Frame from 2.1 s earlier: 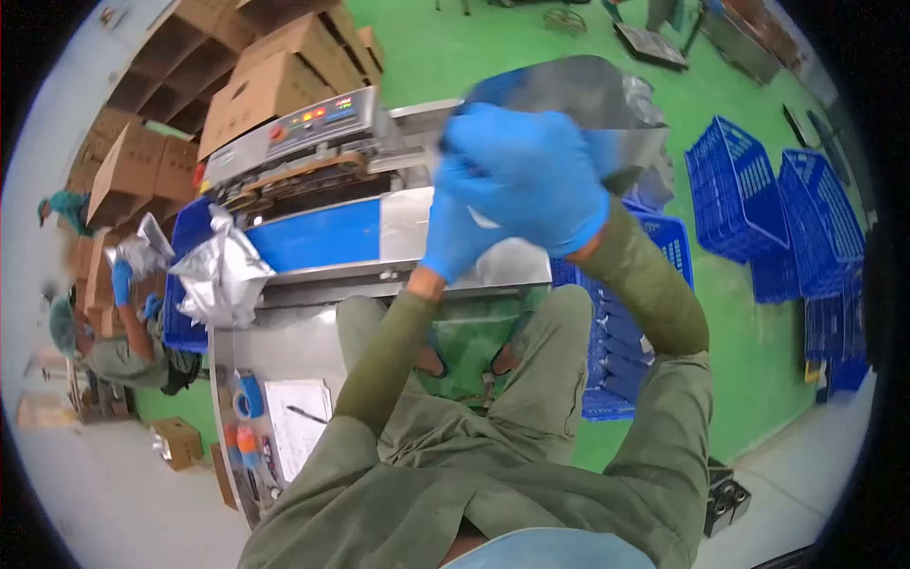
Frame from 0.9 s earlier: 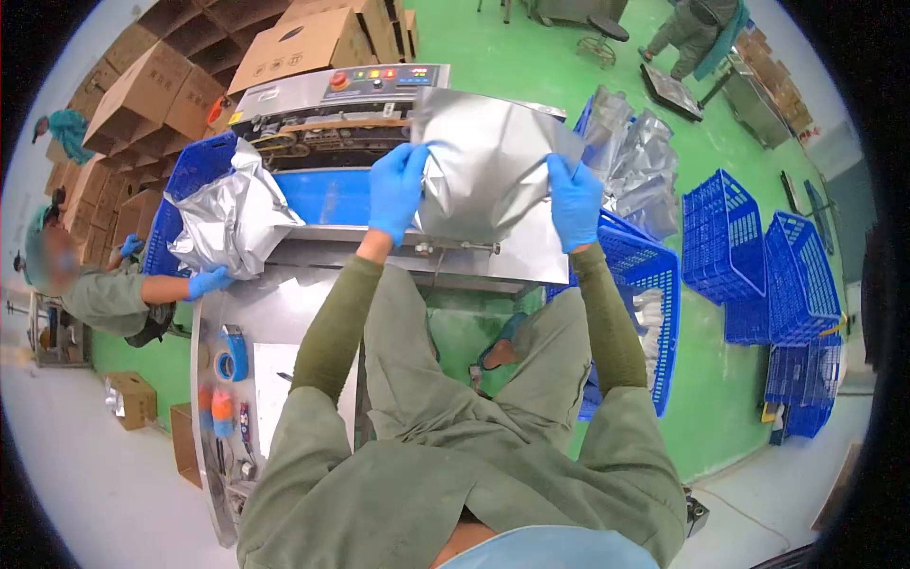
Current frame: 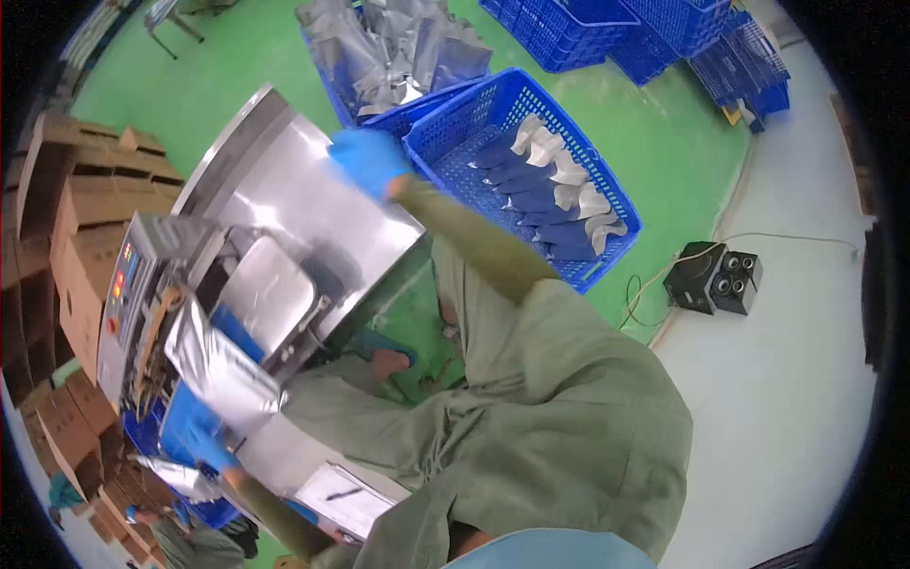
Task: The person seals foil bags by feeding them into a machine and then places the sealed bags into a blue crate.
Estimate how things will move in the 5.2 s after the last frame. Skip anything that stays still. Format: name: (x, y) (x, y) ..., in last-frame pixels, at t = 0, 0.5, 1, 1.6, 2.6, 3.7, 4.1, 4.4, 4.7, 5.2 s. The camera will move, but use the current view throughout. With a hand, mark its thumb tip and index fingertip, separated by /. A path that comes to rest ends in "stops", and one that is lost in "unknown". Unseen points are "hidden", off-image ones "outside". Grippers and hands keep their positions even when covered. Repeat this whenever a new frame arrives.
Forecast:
silver foil bag: (512, 145) (499, 121) (195, 265) (198, 357) (255, 313) (182, 429) (182, 429) (182, 429) (182, 429) hidden
silver foil bag: (526, 165) (526, 165) (526, 165) (526, 165) (526, 165) (479, 133) (200, 284) (202, 274) (214, 286) (254, 267)
left hand: (195, 421)/(197, 415) (212, 468)/(211, 466) (287, 298)/(228, 276) (193, 379)/(179, 367) (192, 333)/(199, 331) (239, 411)/(218, 404) (238, 315)/(201, 303) (241, 350)/(216, 332) (188, 389)/(173, 375) (188, 339)/(195, 333)
right hand: (337, 167)/(343, 162) (506, 120)/(512, 120) (191, 421)/(182, 420) (218, 277)/(222, 260) (209, 260)/(223, 263) (477, 117)/(493, 118) (166, 431)/(158, 428) (192, 320)/(172, 284) (215, 290)/(212, 277) (230, 242)/(242, 244)

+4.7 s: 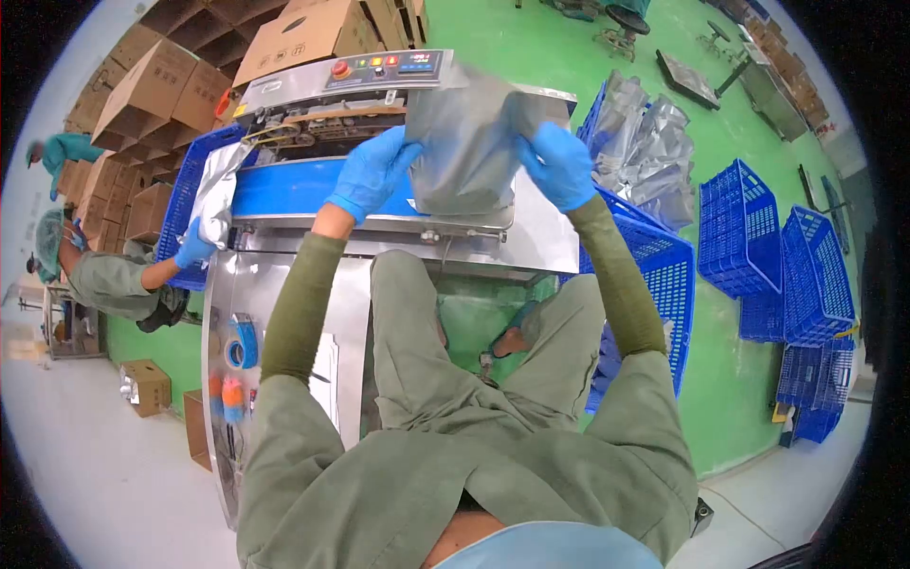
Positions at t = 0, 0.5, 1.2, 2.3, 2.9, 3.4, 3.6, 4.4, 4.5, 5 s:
silver foil bag: (469, 145) (483, 169) (375, 187) (239, 191) (239, 191) (239, 191) (239, 191) hidden hidden hidden
silver foil bag: hidden hidden (653, 336) (701, 259) (485, 136) (498, 181) (497, 164) (401, 190) (393, 189) (242, 194)
left hand: (406, 157)/(413, 138) (428, 141)/(427, 146) (359, 142)/(360, 144) (551, 247)/(546, 193) (467, 185)/(463, 159) (429, 152)/(430, 141) (430, 135)/(428, 149) (362, 148)/(362, 150) (347, 147)/(345, 147) (249, 274)/(244, 277)
right hand: (525, 148)/(532, 142) (543, 143)/(540, 152) (440, 144)/(445, 147) (644, 232)/(654, 241) (520, 144)/(524, 124) (562, 166)/(563, 157) (557, 145)/(555, 151) (444, 138)/(448, 138) (444, 136)/(446, 139) (636, 343)/(641, 348)

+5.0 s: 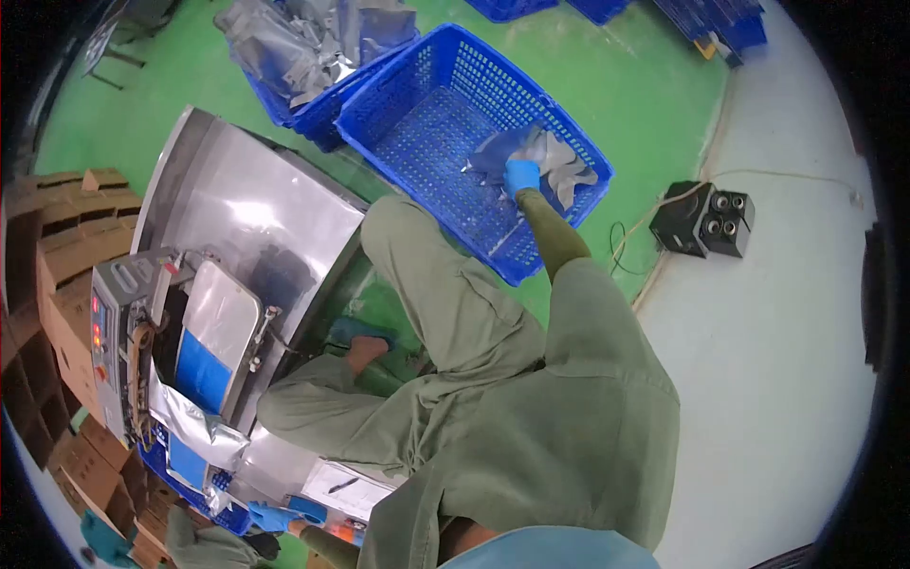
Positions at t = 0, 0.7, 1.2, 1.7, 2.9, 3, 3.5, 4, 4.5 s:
silver foil bag: (505, 154) (130, 268) (173, 305) (203, 277) (199, 399) stops
silver foil bag: hidden hidden hidden hidden (525, 180) (525, 180) (495, 172) (109, 514) (140, 463)
left hand: (246, 503)/(249, 502) (208, 345)/(161, 337) (176, 420)/(159, 404) (149, 427)/(146, 415) (194, 453)/(190, 451) (229, 486)/(230, 482) (252, 505)/(252, 503) (204, 335)/(159, 334) (175, 412)/(155, 395)
right hand: (508, 156)/(517, 154) (148, 486)/(137, 483) (144, 347)/(145, 331) (148, 338)/(140, 332) (279, 205)/(277, 192) (434, 158)/(439, 154) (487, 132)/(505, 123) (154, 489)/(148, 464) (157, 344)/(149, 330)

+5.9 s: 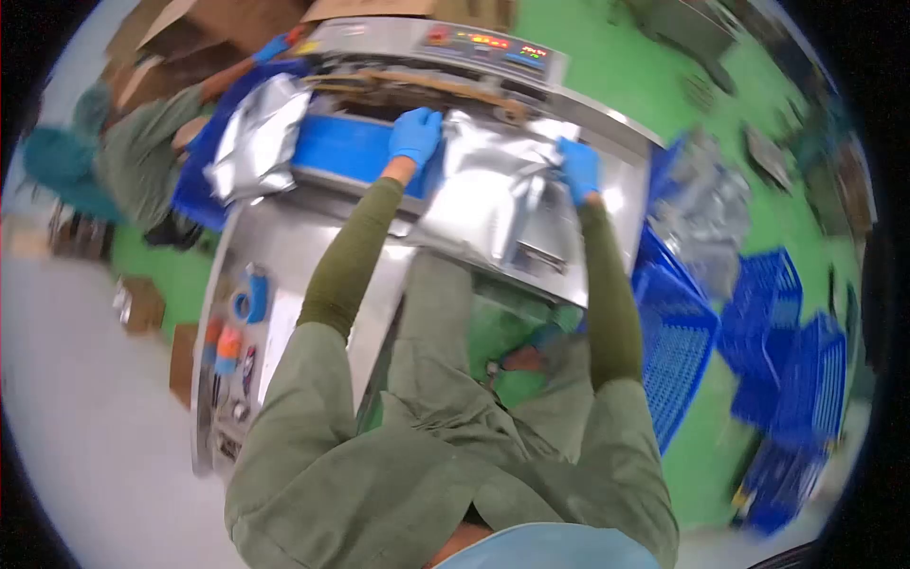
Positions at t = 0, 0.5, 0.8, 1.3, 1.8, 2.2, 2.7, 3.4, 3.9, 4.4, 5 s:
silver foil bag: (260, 138) (209, 137) hidden hidden hidden hidden hidden hidden hidden hidden hidden
silver foil bag: (491, 185) (398, 158) (398, 158) (398, 158) (398, 158) (398, 158) hidden hidden hidden hidden hidden
silver foil bag: hidden hidden hidden (630, 420) (740, 459) (568, 177) (594, 230) (548, 217) (468, 176) (331, 149) (331, 149)
silver foil bag: (638, 453) (638, 453) (638, 453) (638, 453) (638, 453) (638, 453) (638, 453) (638, 453) (638, 453) (611, 486) (742, 417)
left hand: (434, 115)/(428, 116) (232, 140)/(226, 130) (260, 157)/(253, 147) (310, 315)/(300, 304) (584, 365)/(599, 323) (543, 227)/(546, 185) (519, 176)/(512, 165) (507, 146)/(503, 151) (428, 122)/(426, 124) (225, 246)/(227, 251) (578, 335)/(598, 282)
right hand: (553, 151)/(561, 149) (625, 234)/(613, 232) (689, 372)/(684, 367) (621, 424)/(623, 432) (698, 401)/(691, 413) (670, 263)/(704, 239) (647, 226)/(656, 226) (608, 184)/(607, 185) (539, 146)/(535, 149) (620, 468)/(615, 476) (713, 426)/(709, 436)

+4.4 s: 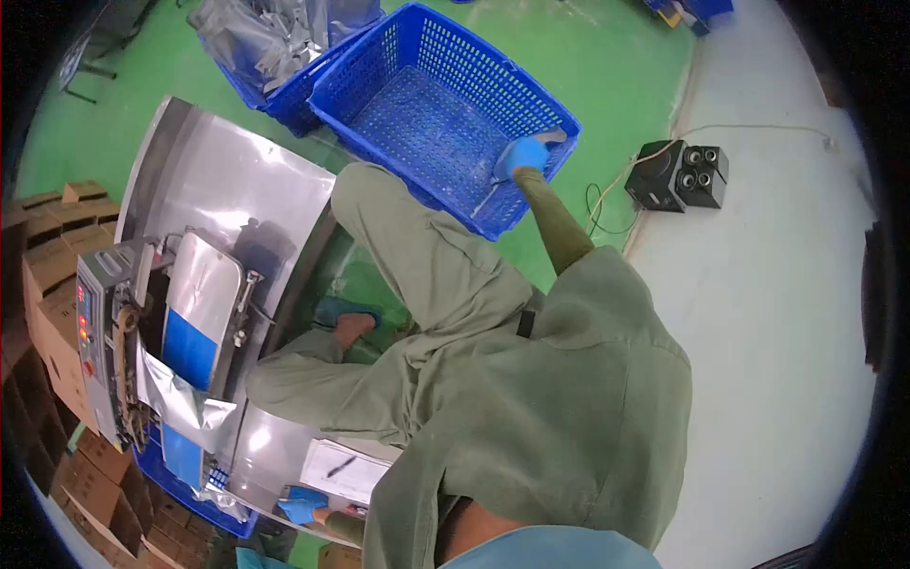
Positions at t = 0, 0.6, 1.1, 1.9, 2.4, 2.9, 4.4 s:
silver foil bag: (523, 154) (363, 69) (183, 227) (184, 230) (229, 235) (205, 283) (181, 426)
left hand: (271, 491)/(277, 489) (281, 242)/(235, 233) (224, 251)/(200, 249) (171, 285)/(167, 281) (181, 263)/(188, 263) (171, 310)/(173, 314) (336, 395)/(335, 398)
right hand: (501, 145)/(512, 150) (355, 110)/(372, 109) (195, 174)/(181, 163) (201, 164)/(198, 162) (195, 174)/(202, 180) (168, 224)/(176, 229) (299, 86)/(292, 72)

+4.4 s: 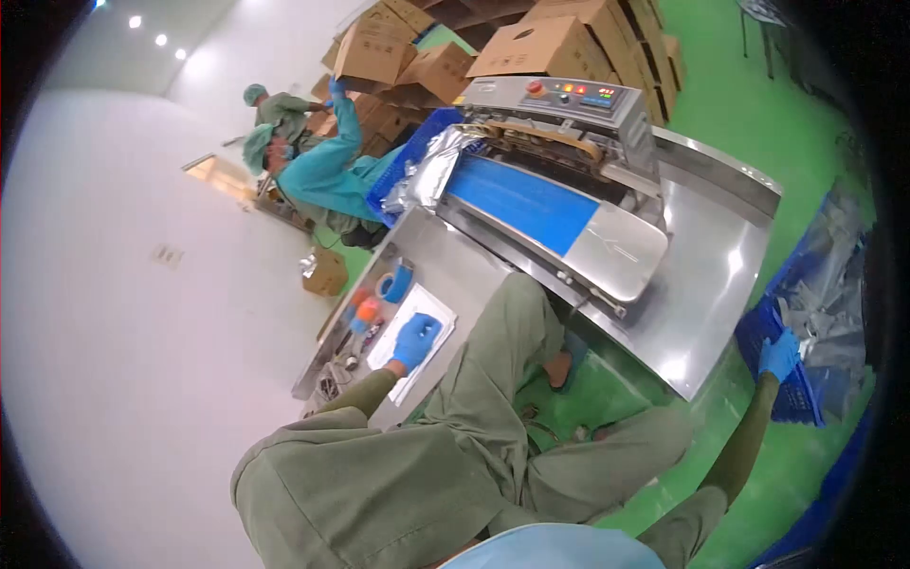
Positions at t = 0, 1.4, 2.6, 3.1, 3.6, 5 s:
blue crate of foil bags: (813, 313) (761, 425) (726, 469) stops
silver foil bag with white label: hidden hidden (779, 338) (600, 188) (575, 233) (597, 250)
left hand: (435, 328)/(434, 326) (596, 350)/(595, 347) (620, 343)/(636, 292) (587, 238)/(593, 194) (540, 183)/(546, 172) (589, 187)/(588, 201)
right hand: (777, 341)/(794, 330) (670, 499)/(685, 491) (666, 308)/(677, 325) (629, 191)/(643, 183) (666, 231)/(671, 215) (671, 219)/(668, 229)

